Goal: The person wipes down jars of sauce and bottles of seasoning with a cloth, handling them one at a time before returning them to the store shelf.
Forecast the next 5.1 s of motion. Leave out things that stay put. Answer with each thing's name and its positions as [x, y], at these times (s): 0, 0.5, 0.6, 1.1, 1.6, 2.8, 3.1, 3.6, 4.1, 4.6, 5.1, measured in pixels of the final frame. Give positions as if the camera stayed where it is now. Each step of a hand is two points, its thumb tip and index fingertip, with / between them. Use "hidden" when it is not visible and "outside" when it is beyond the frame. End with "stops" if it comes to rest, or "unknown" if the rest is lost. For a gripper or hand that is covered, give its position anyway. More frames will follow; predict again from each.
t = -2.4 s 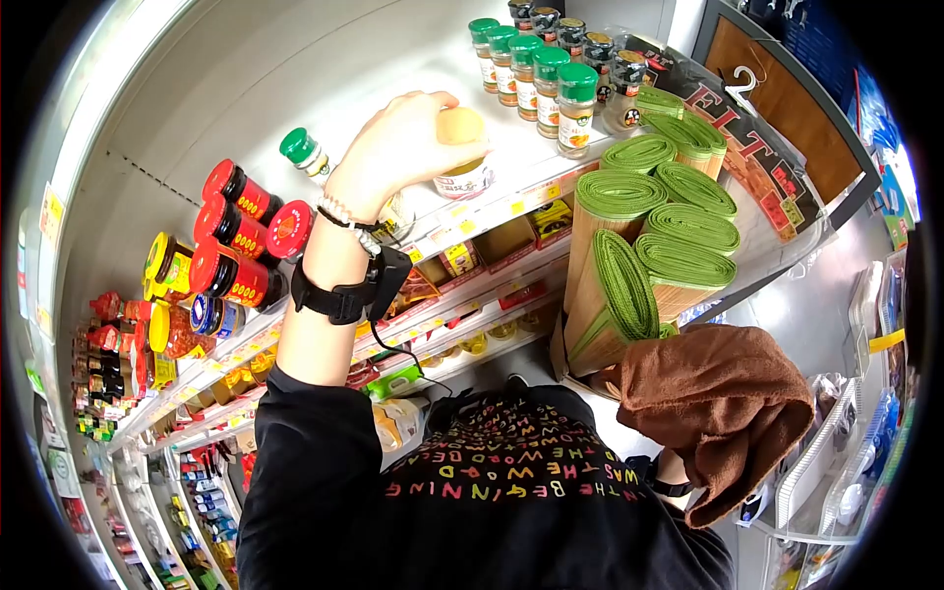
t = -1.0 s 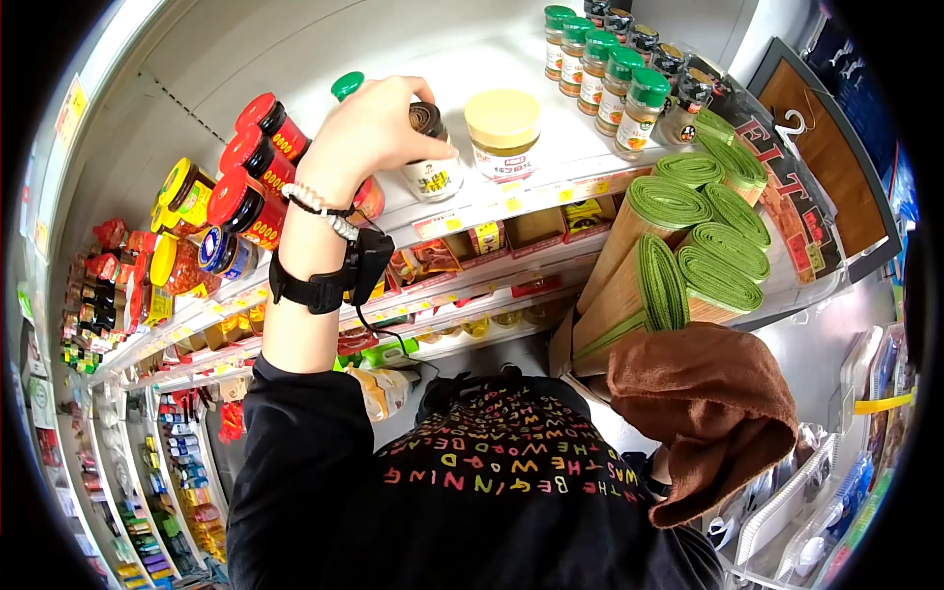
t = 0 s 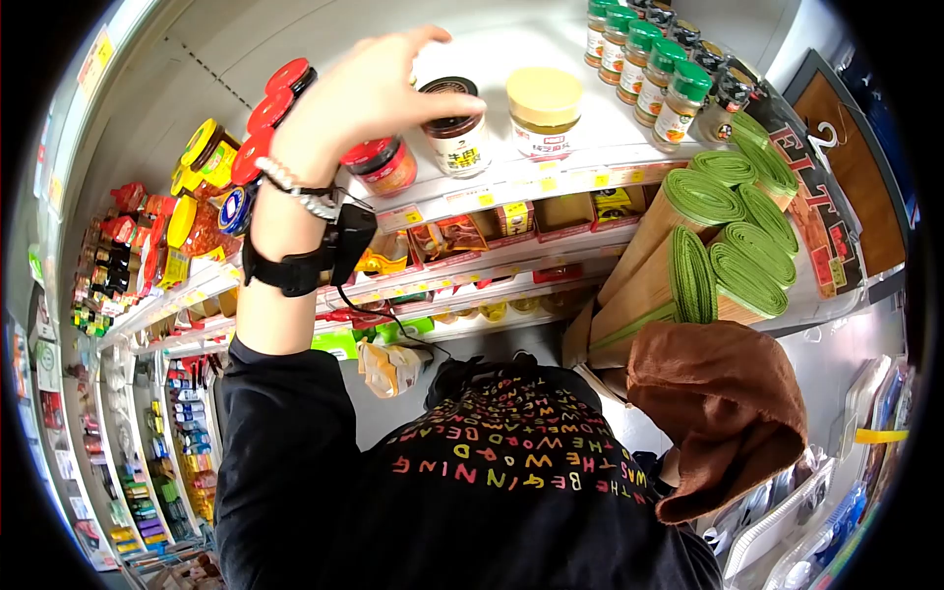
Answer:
brown cloth: [718, 406] [452, 341] [424, 327] [353, 374] [379, 359] [408, 372] [417, 372] [416, 368] [424, 367] [429, 367] [436, 369]
tan-lidded sesame paste jar: [544, 114] [544, 114] [544, 114] [544, 114] [544, 114] [544, 114] [544, 114] [544, 114] [529, 115] [510, 113] [510, 113]
small red-lidded sauce jar: [381, 164] [381, 164] [381, 164] [362, 160] [302, 63] [591, 104] [584, 108] [549, 86] stops
left hand: [462, 100]/[438, 41] [529, 347]/[527, 259] [469, 352]/[460, 279] [344, 375]/[345, 344] [372, 361]/[377, 331] [405, 376]/[406, 347] [412, 377]/[412, 344] [411, 374]/[411, 340] [419, 373]/[419, 337] [421, 371]/[423, 335] [419, 371]/[428, 336]
right hand: [631, 438]/[654, 363] [460, 395]/[497, 341] [424, 362]/[459, 317] [344, 162]/[343, 120] [308, 66]/[344, 3] [598, 97]/[599, 60] [599, 107]/[585, 61] [574, 56]/[566, 4] [525, 117]/[528, 70] [483, 101]/[473, 26] [429, 136]/[411, 85]

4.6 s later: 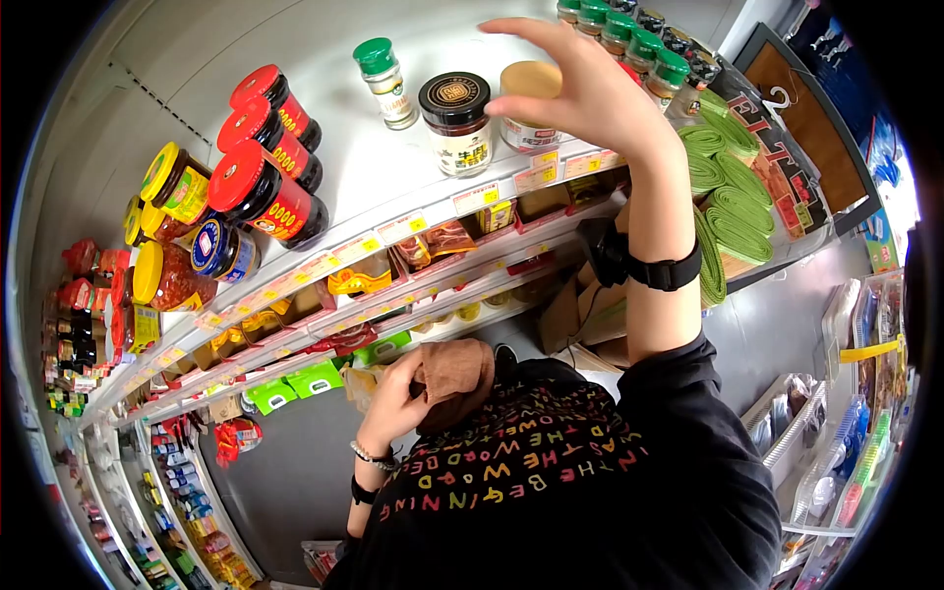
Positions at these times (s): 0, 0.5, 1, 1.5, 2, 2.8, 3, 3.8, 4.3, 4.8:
brown cloth: [456, 378] [462, 378] [463, 376] [469, 372] [472, 369] [471, 372] [473, 371] [469, 369] [375, 387] [279, 435]
tan-lidded sesame paste jar: [529, 106] [529, 106] [529, 106] [528, 110] [524, 108] [524, 109] [524, 109] [522, 110] [494, 100] [494, 100]
small red-lidded sauce jar: [628, 74] [628, 74] [628, 74] [628, 74] [628, 74] [592, 99] [606, 84] stops
left hand: [449, 384]/[441, 346] [445, 384]/[446, 346] [445, 380]/[448, 342] [449, 378]/[453, 340] [458, 374]/[453, 333] [455, 377]/[454, 335] [448, 375]/[455, 337] [441, 378]/[441, 334] [356, 400]/[346, 359] [270, 446]/[260, 416]
right hand: [498, 95]/[489, 19] [440, 135]/[417, 81] [500, 77]/[495, 16] [527, 111]/[519, 58] [534, 103]/[529, 45] [589, 92]/[572, 50] [562, 61]/[557, 20] [514, 109]/[497, 68] [260, 101]/[233, 81] [85, 297]/[84, 283]

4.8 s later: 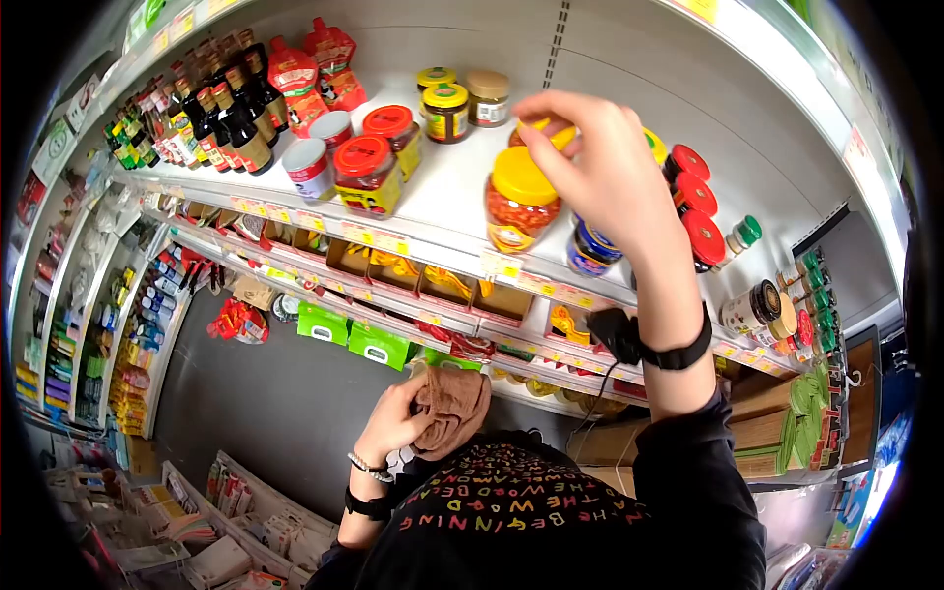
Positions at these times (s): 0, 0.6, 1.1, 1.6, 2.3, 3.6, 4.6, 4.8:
brown cloth: [453, 407] [366, 397] [438, 313] [663, 408] [686, 429] [371, 281] [399, 335] [375, 316]
tan-lidded sesame paste jar: [488, 97] [488, 97] [488, 97] [488, 97] [501, 71] [303, 342] [294, 345] [310, 355]
left hand: [431, 411]/[438, 375] [354, 397]/[360, 367] [420, 385]/[449, 306] [511, 62]/[504, 36] [499, 78]/[492, 44] [351, 365]/[221, 296] [241, 325]/[254, 287] [286, 341]/[280, 296]
right hand: [537, 125]/[530, 108] [461, 81]/[481, 71] [437, 339]/[445, 235] [648, 393]/[654, 372] [678, 416]/[688, 387] [405, 303]/[400, 250] [399, 314]/[400, 292] [344, 383]/[356, 333]

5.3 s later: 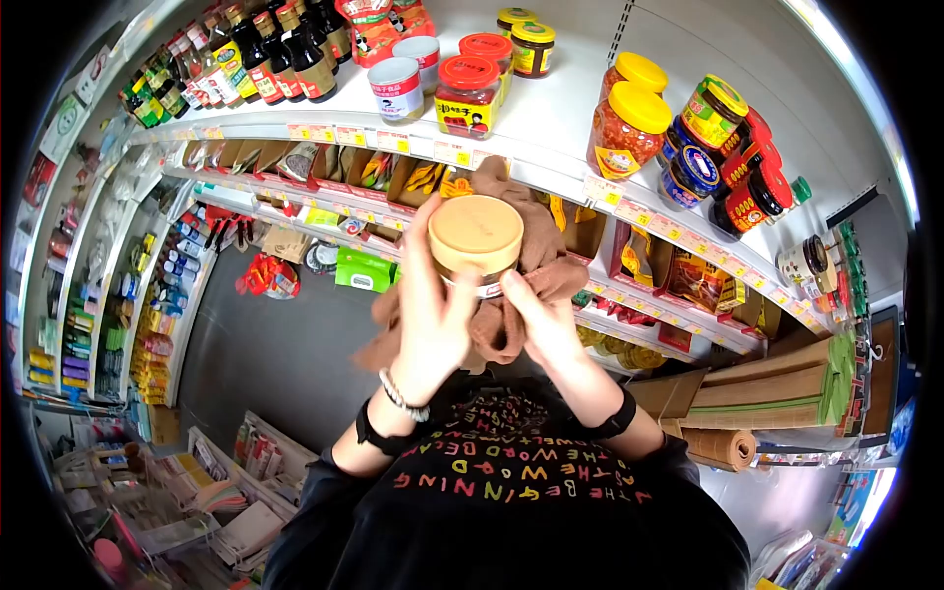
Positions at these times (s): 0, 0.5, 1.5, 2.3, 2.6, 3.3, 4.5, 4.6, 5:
brown cloth: [534, 258] [554, 270] [571, 257] [585, 295] [591, 295] [590, 291] [604, 282] [624, 313] [679, 316]
tan-lidded sesame paste jar: [475, 248] [487, 289] [515, 297] [499, 262] [504, 269] [506, 264] [565, 364] [567, 357] [637, 377]
left hand: [490, 264]/[430, 197] [455, 288]/[473, 238] [507, 262]/[526, 255] [481, 245]/[488, 213] [486, 255]/[490, 214] [485, 240]/[491, 209] [557, 399]/[596, 335] [560, 390]/[600, 340] [622, 387]/[657, 356]
right hand: [502, 273]/[497, 241] [541, 232]/[512, 218] [540, 282]/[542, 248] [593, 273]/[593, 255] [584, 274]/[582, 259] [569, 276]/[572, 254] [629, 292]/[610, 312] [658, 310]/[658, 323] [665, 409]/[697, 324]

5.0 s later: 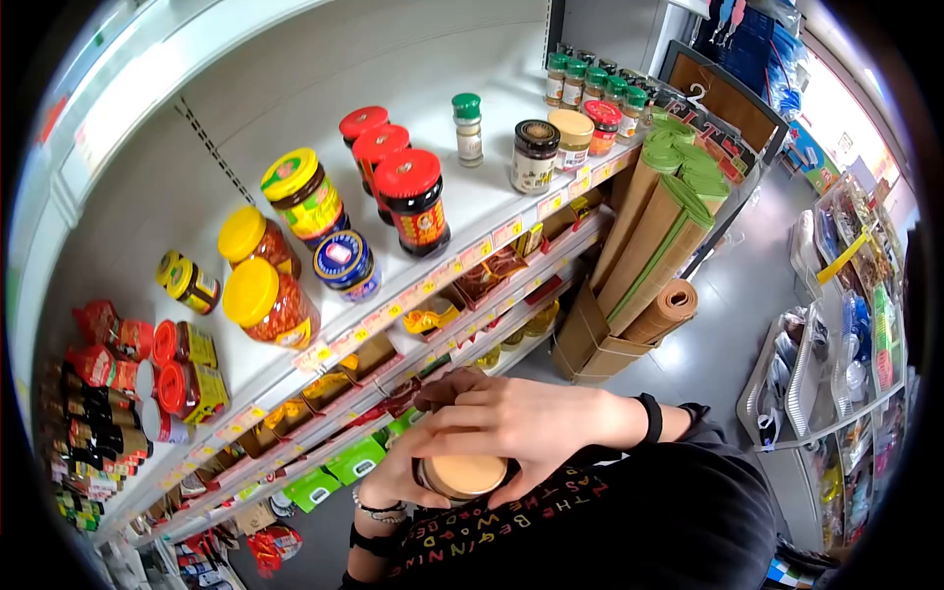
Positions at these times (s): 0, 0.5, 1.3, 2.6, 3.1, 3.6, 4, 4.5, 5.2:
brown cloth: [447, 388] [485, 338] [535, 296] [534, 286] [533, 288] [533, 289] [537, 291] [542, 294] [537, 301]
tan-lidded sesame paste jar: [463, 469] [590, 62] [528, 110] stops
left hand: [447, 502]/[470, 427] [410, 346]/[466, 363] [489, 298]/[516, 316] [499, 289]/[520, 310] [498, 290]/[517, 309] [503, 296]/[521, 311] [509, 298]/[526, 312] [518, 301]/[535, 313] [523, 307]/[538, 317]
right hand: [492, 490]/[421, 444] [605, 60]/[613, 35] [511, 109]/[535, 96] [535, 108]/[505, 92] [544, 110]/[517, 94] [541, 114]/[516, 95] [541, 114]/[515, 95] [530, 115]/[514, 94] [513, 74]/[495, 57]

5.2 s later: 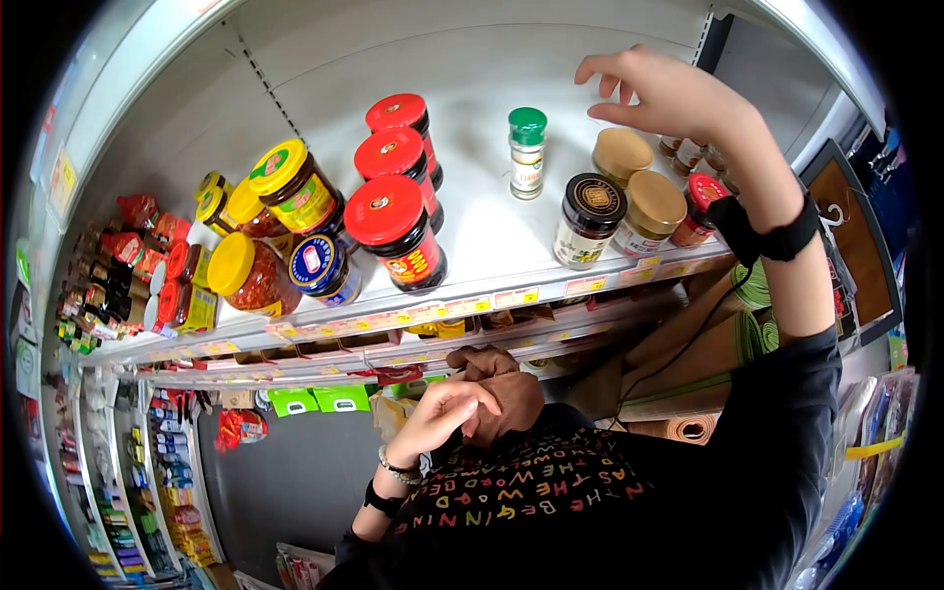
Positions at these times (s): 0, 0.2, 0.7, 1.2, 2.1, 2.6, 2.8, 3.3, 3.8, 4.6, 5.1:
brown cloth: [501, 392] [496, 396] [484, 408] [435, 426] [347, 432] [269, 451] [275, 445] [293, 465] [279, 457] [325, 419] [306, 460]
green-capped seasoning bottle: [527, 153] [527, 153] [527, 153] [539, 136] [317, 432] [266, 400] [250, 404] [216, 457] [278, 449] [326, 463] [467, 246]
left hand: [478, 394]/[495, 407] [479, 399]/[491, 410] [468, 418]/[475, 428] [419, 433]/[426, 441] [335, 438]/[324, 432] [290, 441]/[303, 413] [247, 419]/[272, 397] [195, 463]/[213, 455] [290, 451]/[282, 443] [338, 486]/[341, 461] [299, 471]/[298, 464]
right hand: [598, 105]/[584, 74] [567, 103]/[550, 72] [521, 108]/[495, 79] [565, 116]/[528, 97] [341, 455]/[333, 395] [287, 484]/[248, 465] [299, 460]/[265, 446] [308, 453]/[279, 437] [296, 447]/[267, 431] [296, 488]/[287, 459] [444, 234]/[472, 182]

